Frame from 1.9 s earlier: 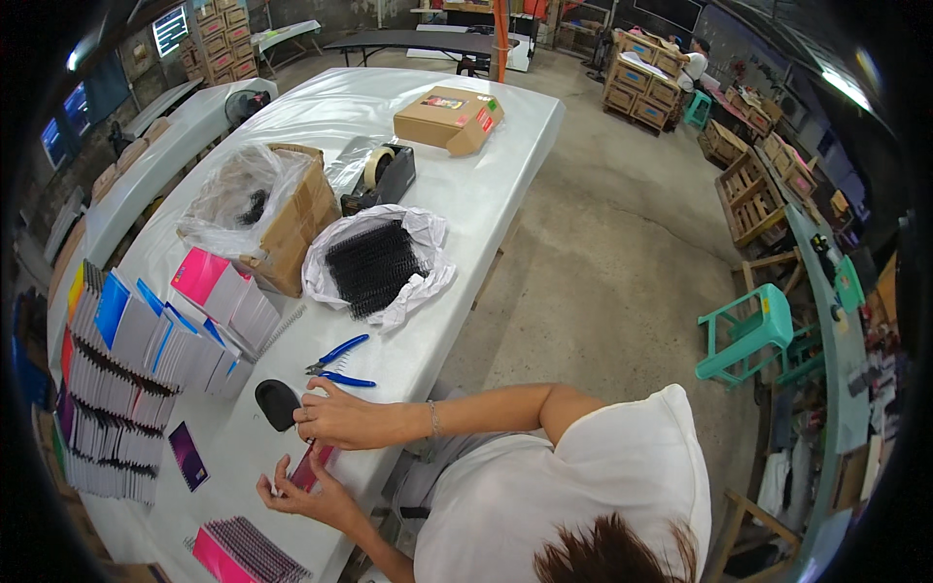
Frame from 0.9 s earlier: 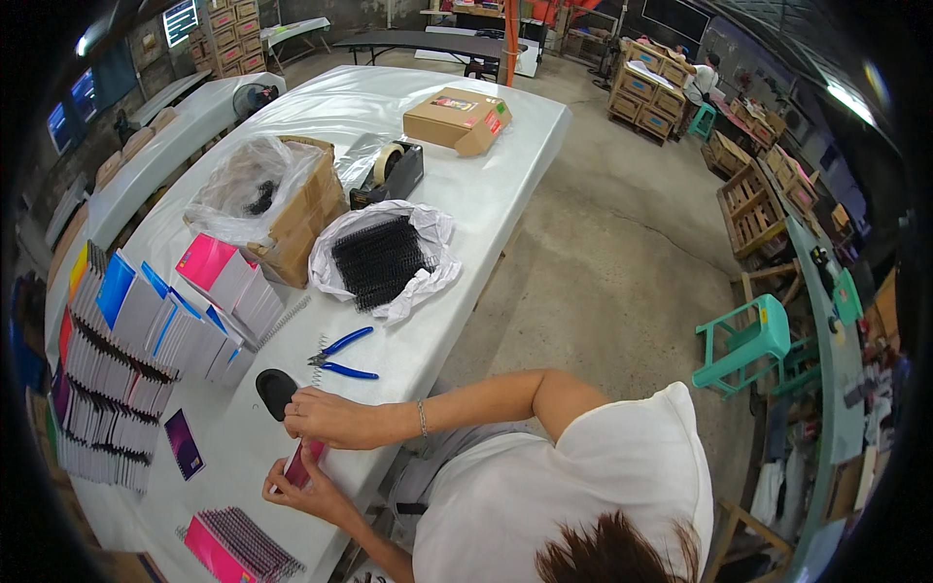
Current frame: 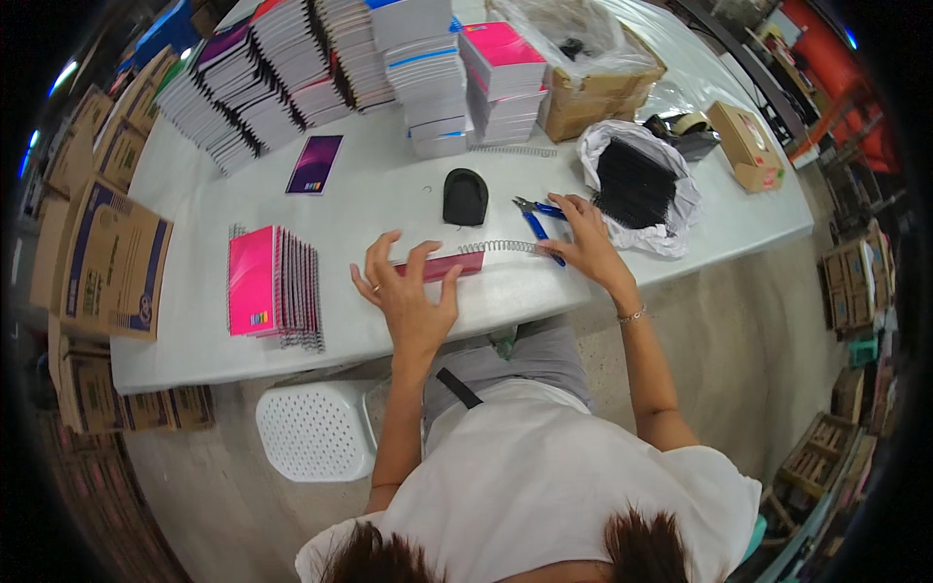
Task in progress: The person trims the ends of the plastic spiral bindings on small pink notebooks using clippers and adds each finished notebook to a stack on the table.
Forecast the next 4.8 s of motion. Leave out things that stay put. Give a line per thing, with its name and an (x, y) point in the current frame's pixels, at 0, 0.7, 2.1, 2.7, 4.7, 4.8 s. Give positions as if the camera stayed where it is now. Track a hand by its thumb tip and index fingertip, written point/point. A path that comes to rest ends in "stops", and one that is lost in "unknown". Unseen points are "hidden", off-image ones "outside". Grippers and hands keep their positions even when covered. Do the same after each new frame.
black spiral coil: (510, 246) (507, 233) (510, 235) (508, 235) (509, 283) (512, 282)
blue-handled clippers: (542, 220) (543, 286) (484, 296) (571, 264) (547, 195) (547, 195)
black curved rubber pad: (465, 197) (465, 197) (465, 197) (465, 197) (461, 251) (464, 252)
left hand: (454, 268)/(435, 251) (458, 260)/(456, 243) (460, 259)/(457, 249) (448, 263)/(449, 248) (457, 283)/(393, 227) (457, 283)/(393, 227)
right hand: (544, 240)/(554, 196) (567, 263)/(518, 279) (489, 271)/(463, 301) (560, 253)/(552, 264) (482, 276)/(481, 262) (483, 275)/(481, 263)

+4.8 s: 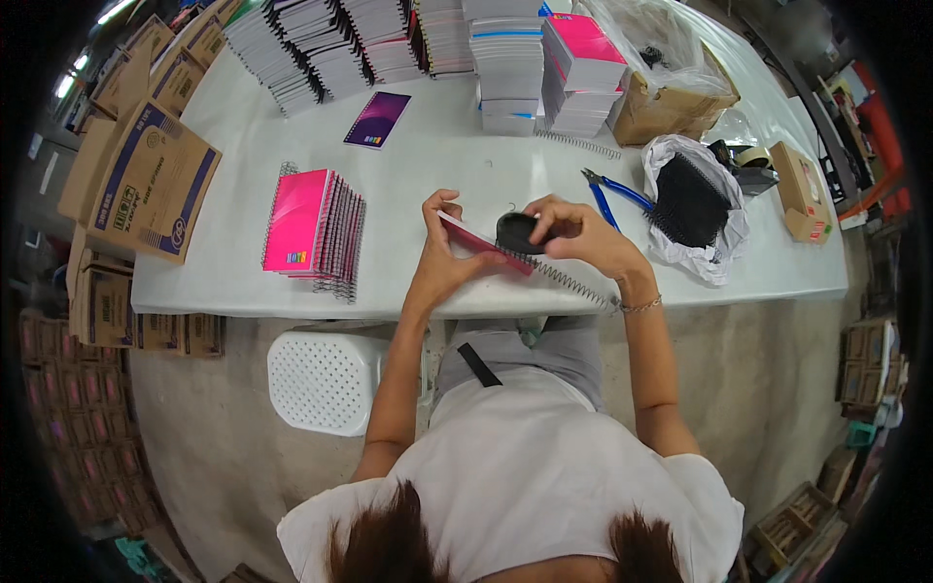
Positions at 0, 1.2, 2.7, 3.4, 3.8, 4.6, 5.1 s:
small pink notebook: (484, 246) (488, 249) (493, 255) (502, 246) (502, 234) (498, 242) (481, 236)
black spiral coil: (557, 274) (527, 262) (511, 255) (509, 238) (508, 214) (498, 229) (484, 227)
blue-handled clippers: (609, 195) (609, 195) (609, 195) (609, 195) (599, 196) (465, 285) (468, 297)
black curved rubber pad: (519, 233) (510, 222) (496, 219) (495, 194) (501, 172) stops
left hand: (502, 263)/(451, 195) (502, 263)/(460, 204) (506, 273)/(468, 203) (498, 247)/(465, 192) (462, 222)/(463, 217) (461, 243)/(449, 241) (463, 249)/(452, 245)
right hand: (532, 261)/(531, 248) (520, 246)/(528, 241) (509, 240)/(517, 236) (497, 215)/(508, 199) (590, 207)/(605, 177) (468, 302)/(476, 258) (465, 313)/(470, 270)

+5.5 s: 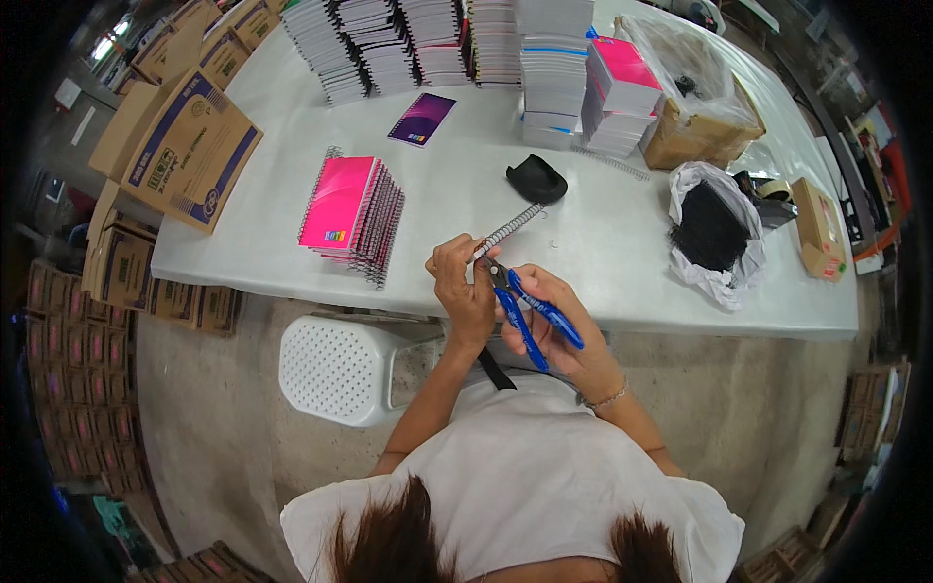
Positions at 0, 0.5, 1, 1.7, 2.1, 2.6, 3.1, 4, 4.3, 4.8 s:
small pink notebook: (504, 235) (370, 188) (327, 199) (343, 209) (342, 213) (347, 188) stops
black spiral coil: (507, 229) (356, 148) (353, 195) (369, 209) (368, 212) (369, 195) stops
blue-handled clippers: (528, 310) (618, 232) (630, 222) (632, 222) (630, 222) (633, 222) (631, 221) (629, 223) stops
left hand: (487, 256)/(483, 245) (322, 168)/(322, 181) (354, 157)/(367, 150) (374, 161)/(376, 148) (377, 160)/(381, 159) (396, 217)/(336, 154) (378, 236)/(340, 169) (510, 370)/(504, 366) (458, 338)/(458, 349) (480, 333)/(476, 339)
right hand: (534, 282)/(508, 287) (609, 232)/(615, 211) (626, 230)/(635, 210) (626, 230)/(636, 210) (625, 229)/(636, 210) (626, 228)/(636, 209) (622, 229)/(633, 209) (618, 230)/(631, 210) (620, 234)/(632, 214) (611, 234)/(622, 211)

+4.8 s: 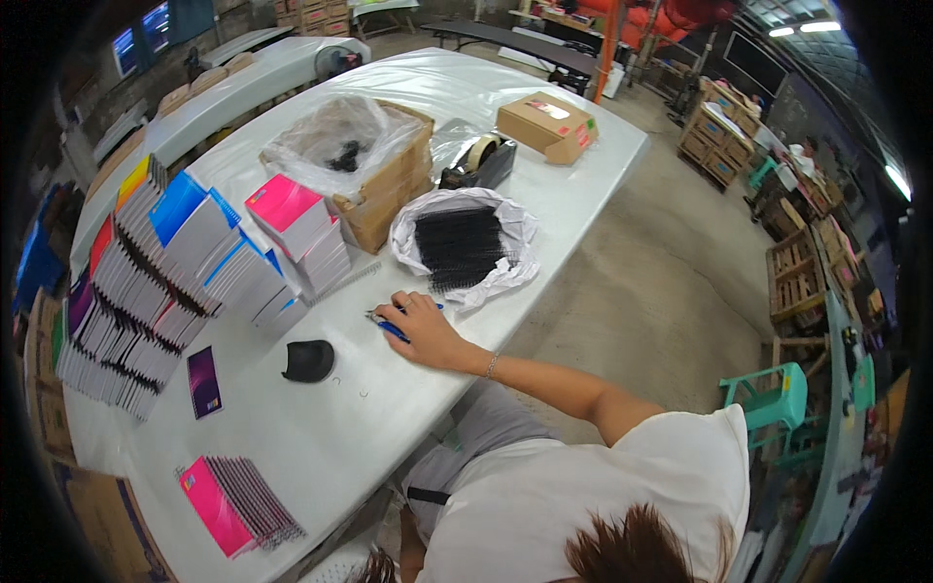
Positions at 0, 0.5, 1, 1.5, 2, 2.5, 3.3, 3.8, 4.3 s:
black spiral coil: (347, 281) (347, 281) (347, 281) (347, 281) (347, 281) (347, 281) (347, 278) (343, 217) (321, 182)
left hand: (407, 470)/(411, 475) (412, 440)/(413, 446) (417, 442)/(417, 447) (416, 447)/(415, 451) (413, 468)/(414, 470) (431, 500)/(432, 500) (429, 501)/(429, 500) (424, 503)/(422, 499) (433, 535)/(430, 528)
right hand: (392, 336)/(381, 313) (390, 337)/(380, 314) (389, 337)/(381, 316) (389, 336)/(381, 315) (397, 334)/(386, 311) (380, 322)/(372, 301) (360, 285)/(349, 274) (332, 236)/(324, 222) (305, 223)/(293, 205)

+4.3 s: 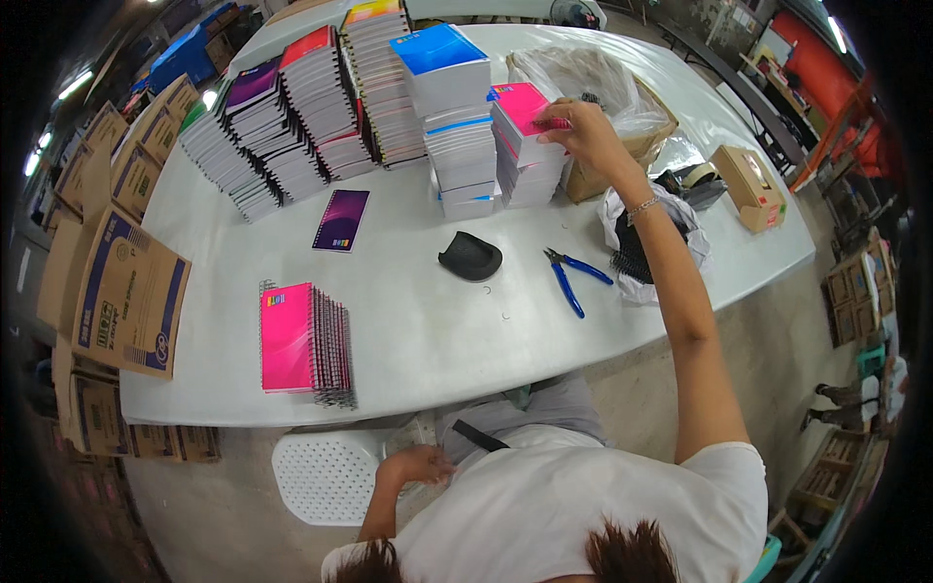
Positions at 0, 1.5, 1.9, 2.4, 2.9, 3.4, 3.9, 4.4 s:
small pink notebook: (525, 108) (553, 351) (504, 325) (472, 327) stops
black spiral coil: (574, 114) (644, 266) (596, 296) (586, 305) (568, 311) (563, 308) (562, 306) (562, 300)
left hand: (453, 471)/(451, 463) (536, 301)/(599, 321) (490, 322)/(493, 301) (520, 335)/(492, 314) (516, 325)/(498, 316) (519, 321)/(498, 309) (513, 317)/(497, 299) (506, 320)/(486, 291)
right hand: (541, 139)/(536, 117) (587, 278)/(579, 281) (567, 308)/(554, 278) (569, 310)/(560, 293) (542, 319)/(541, 307) (536, 319)/(531, 307) (533, 313)/(531, 305) (522, 312)/(522, 304)

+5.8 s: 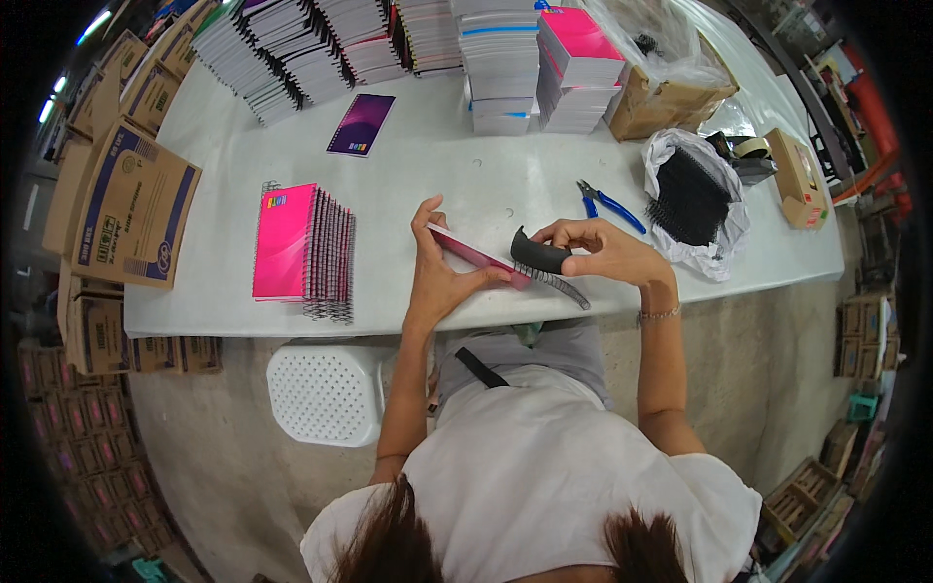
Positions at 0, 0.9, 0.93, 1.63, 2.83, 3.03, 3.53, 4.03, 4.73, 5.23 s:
blue-handled clippers: (602, 204) (602, 204) (602, 204) (602, 204) (602, 204) (602, 204) (594, 207) (533, 249) (492, 279) (472, 304)
black curved rubber pad: (539, 254) (533, 258) (540, 264) (542, 243) (496, 230) (483, 241) (498, 196) stops
small pink notebook: (478, 257) (473, 255) (475, 254) (482, 253) (485, 254) (484, 261) (501, 241) (489, 238) stops
black spiral coil: (551, 281) (527, 283) (568, 293) (541, 283) (512, 262) (504, 266) (511, 224) (495, 217) stops
left hand: (509, 279)/(434, 200) (509, 279)/(435, 198) (510, 279)/(436, 198) (511, 278)/(452, 207) (513, 282)/(454, 207) (513, 282)/(455, 209) (464, 235)/(454, 221) (456, 238)/(449, 235) (465, 256)/(458, 240) (449, 270)/(455, 239)
right hand: (568, 286)/(570, 271) (551, 284)/(556, 266) (549, 282)/(556, 264) (541, 253)/(542, 255) (511, 256)/(517, 252) (502, 247)/(510, 244) (585, 218)/(605, 187) (526, 268)/(538, 224) (488, 297)/(498, 250) (475, 319)/(477, 276)

